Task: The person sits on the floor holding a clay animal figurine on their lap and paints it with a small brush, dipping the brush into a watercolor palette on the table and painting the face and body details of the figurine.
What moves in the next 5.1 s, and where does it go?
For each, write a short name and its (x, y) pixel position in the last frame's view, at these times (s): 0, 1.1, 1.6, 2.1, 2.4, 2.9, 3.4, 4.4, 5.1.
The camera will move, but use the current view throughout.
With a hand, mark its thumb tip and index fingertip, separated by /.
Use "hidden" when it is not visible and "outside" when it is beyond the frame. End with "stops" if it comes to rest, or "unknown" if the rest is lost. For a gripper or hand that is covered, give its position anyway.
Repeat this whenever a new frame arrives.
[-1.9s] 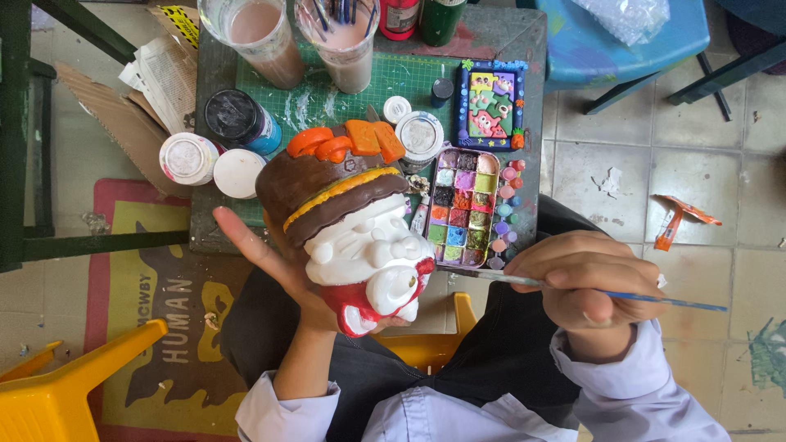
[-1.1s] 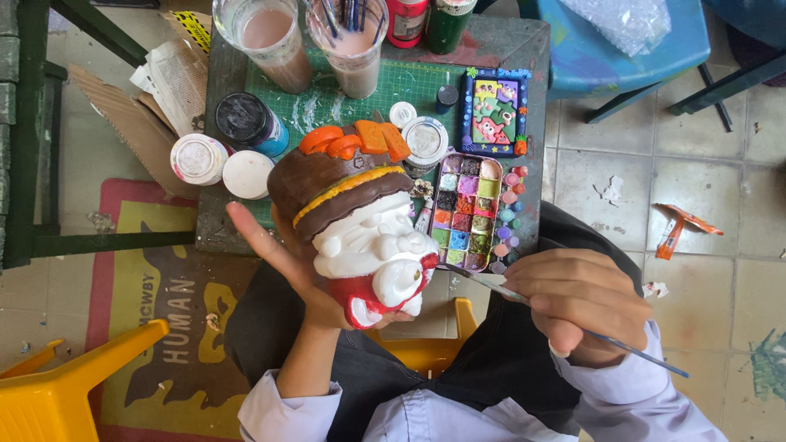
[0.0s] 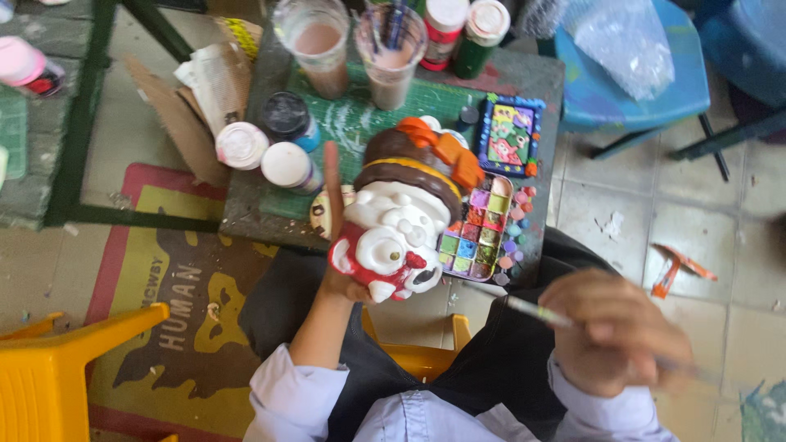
red, white and brown clay lion figurine: (403, 211) (357, 217) (398, 213) (490, 353) (475, 366) (492, 381) (502, 390) (520, 396) (510, 390)
thin blue-handled paintbrush: (587, 329) (448, 373) (578, 335) (576, 274) (529, 230) (493, 251) (502, 242) (471, 258) (476, 259)
left hand: (402, 229)/(301, 155) (356, 229)/(301, 161) (353, 226)/(336, 161) (463, 288)/(501, 298) (472, 299)/(508, 319) (491, 303)/(520, 334) (496, 305)/(523, 337) (491, 306)/(516, 346) (480, 343)/(515, 344)
right hand: (662, 379)/(604, 326) (448, 412)/(461, 370) (682, 401)/(619, 343) (620, 287)/(573, 264) (539, 232)/(518, 251) (503, 240)/(492, 259) (507, 252)/(492, 275) (468, 274)/(468, 292) (473, 270)/(472, 290)

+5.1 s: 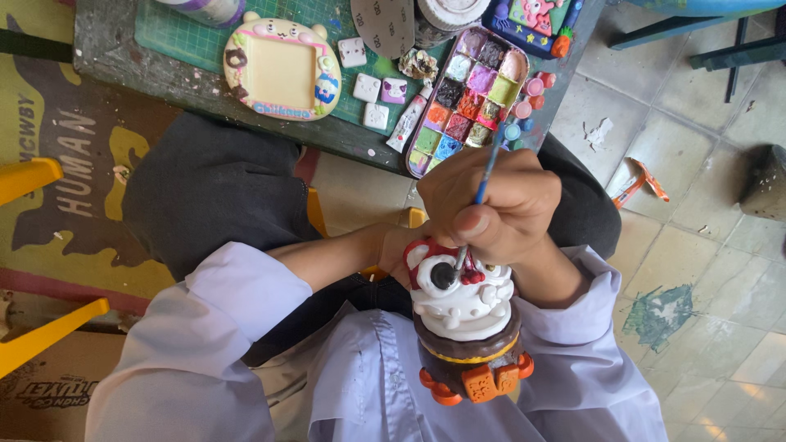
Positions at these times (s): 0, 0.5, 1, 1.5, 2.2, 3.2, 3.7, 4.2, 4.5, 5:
red, white and brown clay lion figurine: (465, 318) (464, 316) (463, 316) (463, 314) (462, 315) (460, 315) (455, 320) (454, 331) (455, 331) (457, 323)
thin blue-handled paintbrush: (481, 194) (482, 172) (460, 180) (468, 181) (468, 189) (463, 193) (582, 41) (490, 74) (485, 77) (652, 139)
left hand: (444, 269)/(481, 268) (448, 261)/(484, 266) (450, 253)/(487, 266) (452, 245)/(488, 264) (457, 239)/(492, 267) (459, 227)/(494, 266) (467, 225)/(499, 273) (468, 228)/(496, 282) (467, 228)/(491, 281) (462, 232)/(502, 294)
right hand: (479, 221)/(461, 233) (461, 214)/(461, 208) (428, 229)/(446, 217) (447, 222)/(452, 215) (448, 229)/(450, 221) (444, 239)/(445, 224) (572, 12)/(568, 39) (453, 45)/(487, 78) (450, 49)/(486, 80) (676, 124)/(612, 146)

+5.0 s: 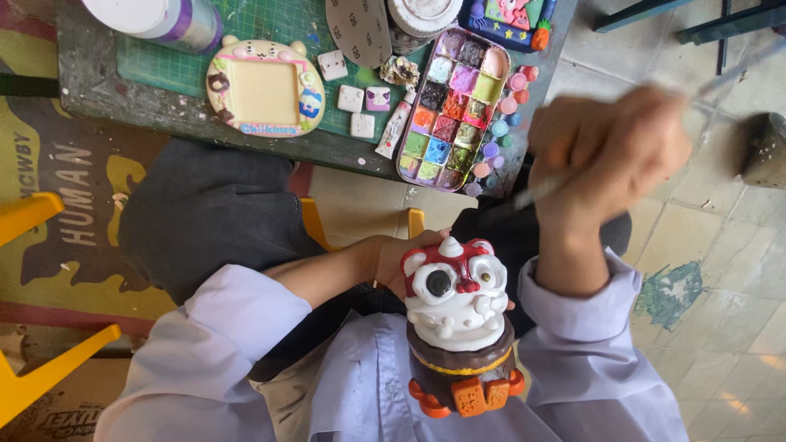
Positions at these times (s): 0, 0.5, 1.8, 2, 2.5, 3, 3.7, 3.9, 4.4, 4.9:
red, white and brown clay lion figurine: (459, 325) (468, 310) (470, 311) stops
thin blue-handled paintbrush: (632, 133) (557, 180) (495, 180) (495, 180) (497, 179) (498, 179) (491, 182) (494, 181) (494, 183) (487, 189)
left hand: (457, 235)/(502, 293) (457, 217)/(493, 269) (451, 211)/(488, 264) (451, 216)/(484, 256) (449, 208)/(486, 262) (446, 208)/(487, 262) (452, 215)/(486, 256) (449, 209)/(489, 265) (455, 211)/(488, 262) (459, 213)/(489, 261)
right hand: (653, 117)/(594, 141) (542, 182)/(513, 217) (451, 172)/(456, 194) (449, 169)/(461, 200) (451, 166)/(471, 205) (462, 151)/(473, 197) (445, 168)/(461, 200) (452, 158)/(468, 196) (445, 176)/(467, 206) (437, 188)/(463, 214)

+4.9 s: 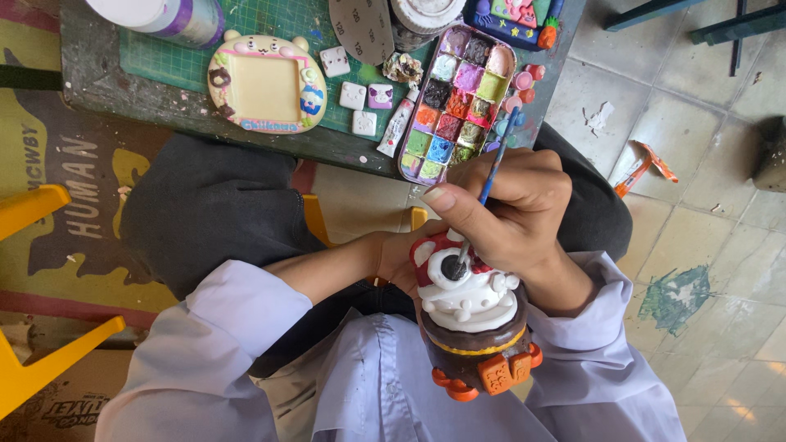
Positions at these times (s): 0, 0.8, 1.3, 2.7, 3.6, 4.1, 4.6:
thin blue-handled paintbrush: (486, 190) (493, 191) (496, 188) (498, 181) (501, 180) (503, 179) (639, 251)
right hand: (435, 189)/(462, 215) (438, 185)/(467, 214) (442, 179)/(469, 210) (447, 162)/(473, 205) (453, 148)/(473, 203) (459, 148)/(474, 201) (654, 247)/(569, 243)

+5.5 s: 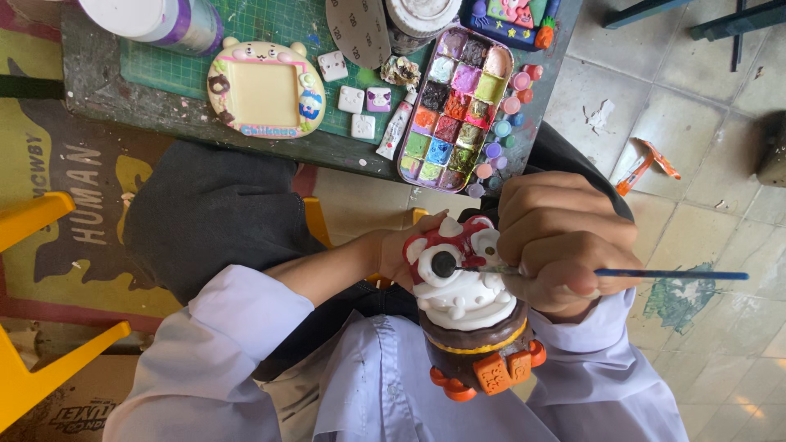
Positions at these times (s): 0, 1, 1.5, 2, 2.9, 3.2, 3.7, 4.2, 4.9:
thin blue-handled paintbrush: (602, 273) (589, 273) (596, 273) (583, 272) (583, 251) (576, 252) (612, 195) (594, 228) (573, 237)
right hand: (584, 289)/(536, 256) (567, 288)/(528, 261) (579, 289)/(535, 260) (559, 290)/(525, 263) (564, 259)/(525, 251) (553, 259)/(523, 250) (644, 218)/(555, 219) (613, 298)/(534, 256) (558, 313)/(521, 257)

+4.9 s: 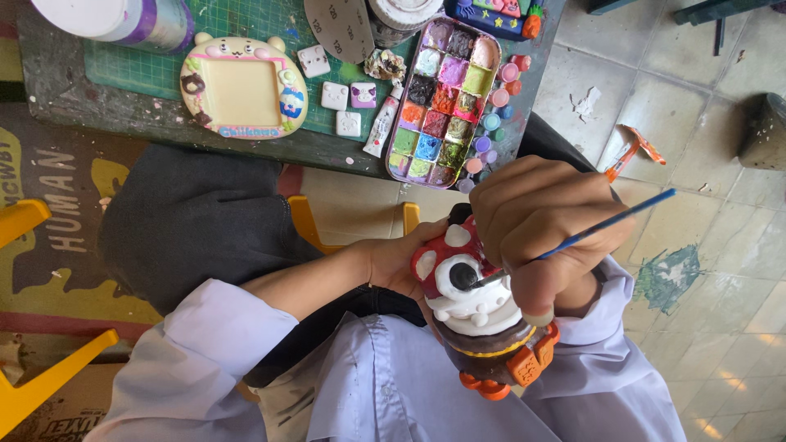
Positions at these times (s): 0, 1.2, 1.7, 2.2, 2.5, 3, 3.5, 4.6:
red, white and brown clay lion figurine: (484, 308) (485, 306) (485, 307) (485, 306) (485, 305) (486, 283) (481, 206) (438, 249)
thin blue-handled paintbrush: (570, 241) (579, 231) (572, 233) (565, 236) (570, 233) (700, 172) (743, 152) (561, 256)
left hand: (449, 213)/(490, 253) (448, 209)/(493, 253) (445, 210)/(491, 251) (448, 208)/(494, 253) (448, 208)/(494, 251) (415, 254)/(501, 227) (393, 251)/(454, 118) (353, 257)/(443, 150)
right hand: (558, 322)/(516, 261) (577, 295)/(527, 258) (554, 296)/(520, 258) (545, 292)/(521, 256) (555, 289)/(524, 254) (784, 160)/(709, 164) outside/(716, 151) (423, 296)/(528, 249)

